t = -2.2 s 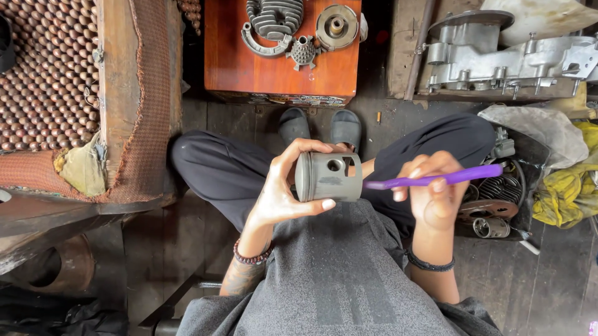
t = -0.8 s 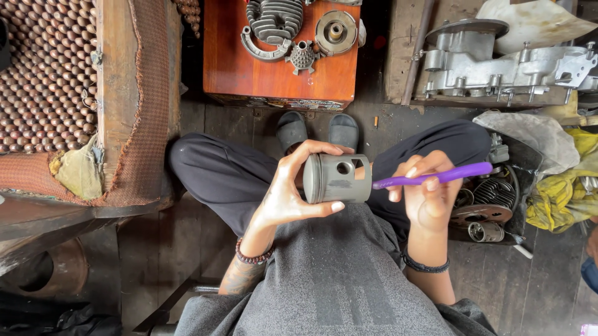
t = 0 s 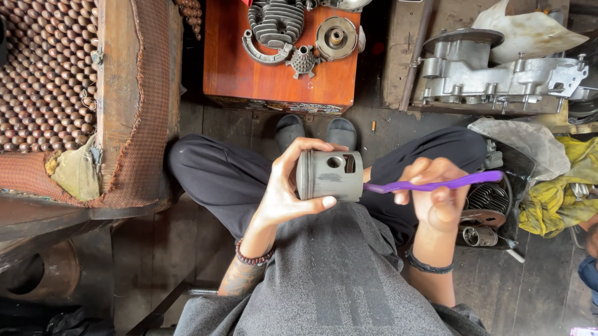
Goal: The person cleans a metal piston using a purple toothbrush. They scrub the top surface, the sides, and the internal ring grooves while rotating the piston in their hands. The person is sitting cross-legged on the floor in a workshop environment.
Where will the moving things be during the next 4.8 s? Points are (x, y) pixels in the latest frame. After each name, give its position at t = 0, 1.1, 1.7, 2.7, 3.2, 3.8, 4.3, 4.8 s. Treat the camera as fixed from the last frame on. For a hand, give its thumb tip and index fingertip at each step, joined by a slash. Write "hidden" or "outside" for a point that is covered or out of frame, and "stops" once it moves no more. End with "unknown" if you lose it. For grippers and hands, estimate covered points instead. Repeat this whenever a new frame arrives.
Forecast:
gray metal piston: (330, 175) (304, 169) (330, 183) (323, 179) (336, 185) (322, 182) (314, 179) (318, 182)
purple toothbrush: (430, 185) (413, 180) (424, 188) (419, 186) (428, 189) stops
left hand: (336, 204)/(330, 151) (298, 197)/(303, 141) (331, 211)/(331, 155) (305, 181)/(326, 148) (320, 191)/(343, 154) (311, 195)/(331, 152) (300, 186)/(318, 150) (303, 190)/(320, 153)
right hand: (438, 192)/(415, 185) (431, 187)/(416, 189) (431, 191)/(405, 190) (418, 187)/(411, 180) (419, 189)/(416, 187) (438, 201)/(428, 191) (435, 204)/(426, 191) (440, 202)/(429, 187)

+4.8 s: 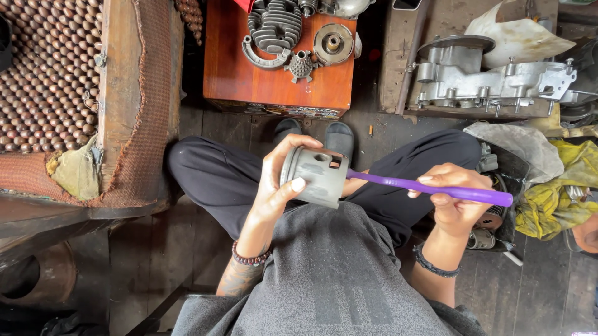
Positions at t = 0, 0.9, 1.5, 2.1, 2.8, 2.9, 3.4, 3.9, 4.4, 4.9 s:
gray metal piston: (316, 176) (316, 178) (320, 181) (326, 185) (323, 181) (318, 179) (298, 174) (302, 196) (315, 215) (355, 182)
purple toothbrush: (425, 188) (425, 190) (414, 188) (417, 187) (426, 186) (432, 185) (418, 192) (413, 209) (426, 217) (450, 195)
left hand: (301, 183)/(318, 149) (307, 193)/(326, 151) (303, 186)/(327, 149) (311, 191)/(328, 155) (309, 188)/(326, 153) (303, 186)/(320, 151) (280, 173)/(302, 142) (294, 213)/(301, 169) (303, 222)/(321, 182) (340, 185)/(358, 138)
right hand: (436, 197)/(424, 183) (441, 198)/(422, 189) (410, 193)/(402, 184) (414, 190)/(406, 179) (434, 187)/(427, 175) (442, 189)/(435, 177) (435, 202)/(426, 187) (426, 216)/(419, 204) (433, 227)/(428, 212) (451, 203)/(432, 186)

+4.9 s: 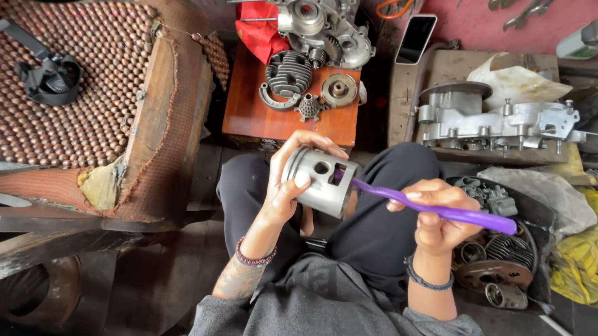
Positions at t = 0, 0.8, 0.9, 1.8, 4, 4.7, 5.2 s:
gray metal piston: (321, 182) (295, 138) (308, 97) (321, 58) (329, 63) (305, 30) (316, 42)
purple toothbrush: (425, 207) (424, 171) (422, 117) (405, 35) hidden outside (310, 27)
left hand: (303, 179)/(327, 145) (266, 131)/(303, 95) (277, 88)/(316, 53) (288, 44)/(321, 35) (303, 46)/(324, 47) (271, 22)/(327, 14) (284, 35)/(329, 35)
right hand: (423, 213)/(410, 201) (399, 177)/(398, 150) (388, 118)/(379, 99) (453, 14)/(421, 28) unknown

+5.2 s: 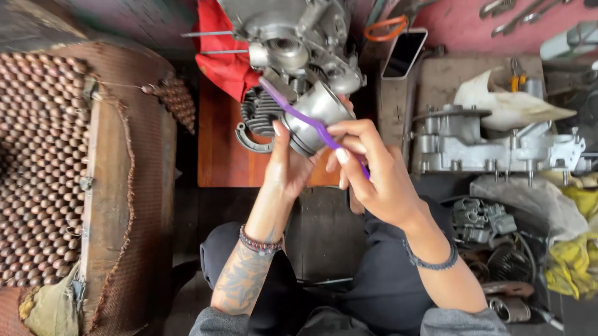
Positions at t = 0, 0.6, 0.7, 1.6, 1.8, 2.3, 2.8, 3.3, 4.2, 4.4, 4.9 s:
gray metal piston: (315, 118) (291, 123) (287, 125) (293, 148) (281, 166) (284, 206) (296, 211) (290, 210) (298, 202) (302, 201) (315, 201)
purple toothbrush: (316, 126) (325, 138) (322, 142) (342, 143) (327, 188) (377, 174) (366, 192) (379, 179) (382, 177) (370, 185) (397, 166)
left hand: (275, 118)/(327, 101) (242, 127)/(291, 101) (237, 130)/(286, 105) (248, 145)/(294, 100) (234, 174)/(300, 118) (253, 234)/(288, 153) (273, 246)/(295, 162) (265, 246)/(290, 157) (282, 236)/(295, 153) (295, 239)/(300, 154) (322, 240)/(313, 155)
right hand: (341, 151)/(333, 136) (343, 151)/(341, 158) (339, 153)/(341, 163) (349, 161)/(347, 162) (333, 190)/(334, 189) (376, 183)/(374, 181) (363, 197)/(369, 193) (371, 177)/(384, 185) (361, 180)/(377, 182) (352, 188)/(368, 184) (381, 166)/(393, 175)

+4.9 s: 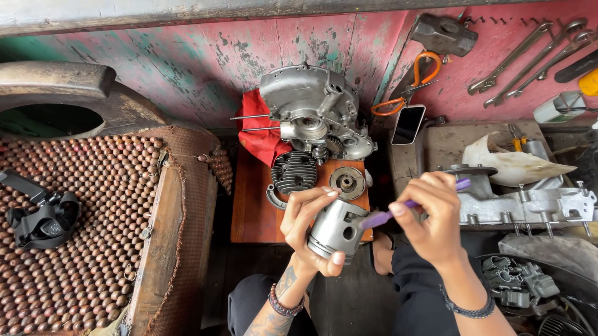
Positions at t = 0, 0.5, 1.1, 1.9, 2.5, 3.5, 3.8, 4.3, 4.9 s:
gray metal piston: (338, 231) (346, 233) (341, 233) (322, 218) (312, 217) (311, 217) (312, 218) (314, 219) (316, 216)
purple toothbrush: (404, 206) (396, 218) (392, 219) (368, 214) (366, 211) (366, 220) (364, 221) (368, 221) (398, 184)
left hand: (345, 261)/(335, 196) (357, 262)/(346, 203) (347, 266)/(338, 202) (299, 234)/(324, 179) (282, 227)/(315, 182) (282, 225)/(309, 182) (284, 226)/(311, 183) (288, 226)/(312, 184) (289, 222)/(316, 182)
right hand: (390, 205)/(403, 216) (383, 219)/(395, 225) (382, 218)/(391, 227) (376, 213)/(367, 222) (371, 218)/(369, 225) (364, 227)/(371, 234) (366, 227)/(370, 234) (364, 229)/(371, 236) (400, 198)/(392, 202)

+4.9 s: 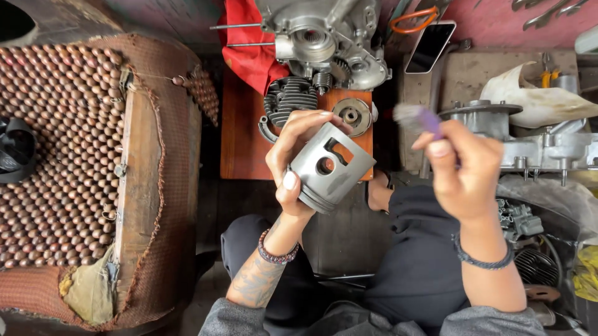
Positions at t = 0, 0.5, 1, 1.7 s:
gray metal piston: (330, 167) (325, 152) (319, 148) (323, 146)
purple toothbrush: (432, 125) (362, 91) (369, 111) (364, 114)
left hand: (295, 177)/(329, 120) (283, 137)/(331, 110) (280, 132)/(328, 108) (284, 132)/(332, 106)
right hand: (434, 145)/(416, 147) (366, 115)/(369, 113) (373, 112)/(351, 89) (371, 123)/(344, 93)

